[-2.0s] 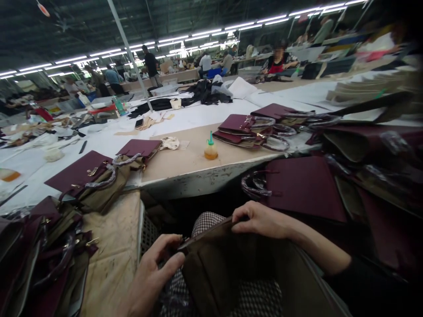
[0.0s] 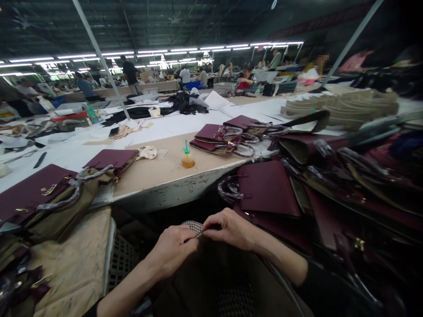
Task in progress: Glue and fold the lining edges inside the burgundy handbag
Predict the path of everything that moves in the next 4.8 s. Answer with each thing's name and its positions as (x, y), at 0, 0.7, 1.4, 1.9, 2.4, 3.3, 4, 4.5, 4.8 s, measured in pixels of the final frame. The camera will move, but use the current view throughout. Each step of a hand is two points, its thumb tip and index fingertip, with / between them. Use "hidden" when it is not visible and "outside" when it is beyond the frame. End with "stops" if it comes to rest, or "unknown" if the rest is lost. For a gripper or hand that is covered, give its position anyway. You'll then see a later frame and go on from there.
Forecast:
burgundy handbag with olive lining: (215, 278) (228, 271) (231, 296) (213, 308) (224, 296) (240, 292) (241, 292) (238, 293) (239, 296)
left hand: (197, 241)/(194, 255) (219, 238)/(213, 235) (226, 246)/(232, 249) (186, 272)/(202, 253) (235, 261)/(231, 249) (244, 262)/(237, 261) (244, 264)/(237, 264) (241, 257)/(235, 256) (240, 252)/(234, 253)
right hand: (207, 233)/(202, 235) (222, 230)/(220, 226) unknown

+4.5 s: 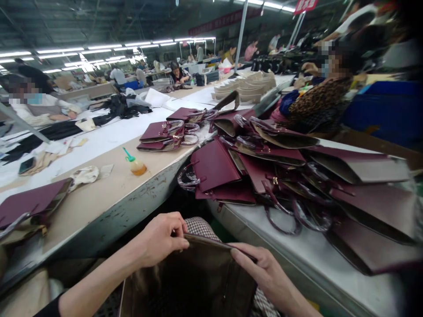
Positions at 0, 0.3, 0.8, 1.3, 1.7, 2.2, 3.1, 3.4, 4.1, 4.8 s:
burgundy handbag with olive lining: (188, 280) (190, 282) (191, 284) (188, 289) (185, 286) (184, 284) (186, 290) (184, 291) (200, 299) (218, 260)
left hand: (187, 244)/(181, 247) (187, 240)/(181, 244) (189, 240)/(182, 244) (186, 242)/(178, 245) (182, 244)/(175, 245) (180, 247)/(172, 250) (180, 244)/(170, 240) (163, 271)/(166, 239) (159, 286)/(169, 258) (174, 245)/(181, 249)
right hand: (233, 253)/(220, 246) (234, 254)/(221, 248) (235, 257)/(221, 249) (220, 257)/(230, 272) (197, 250)/(210, 256) (193, 244)/(194, 251) (192, 251)/(188, 256) (180, 259)/(168, 251) (205, 263)/(189, 261) (192, 244)/(186, 239)

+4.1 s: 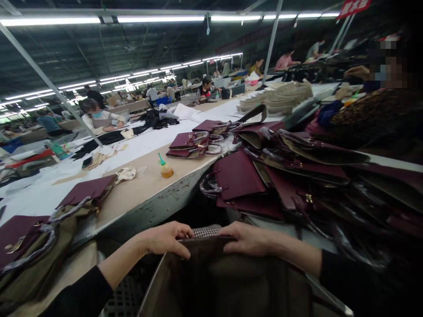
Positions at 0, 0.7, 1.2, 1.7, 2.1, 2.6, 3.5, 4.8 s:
burgundy handbag with olive lining: (225, 280) (241, 256) (245, 260) (249, 264) (229, 272) (229, 273) (232, 275) (218, 276)
left hand: (191, 260)/(197, 244) (202, 234)/(207, 240) unknown
right hand: (230, 252)/(215, 249) (217, 237)/(211, 234) unknown

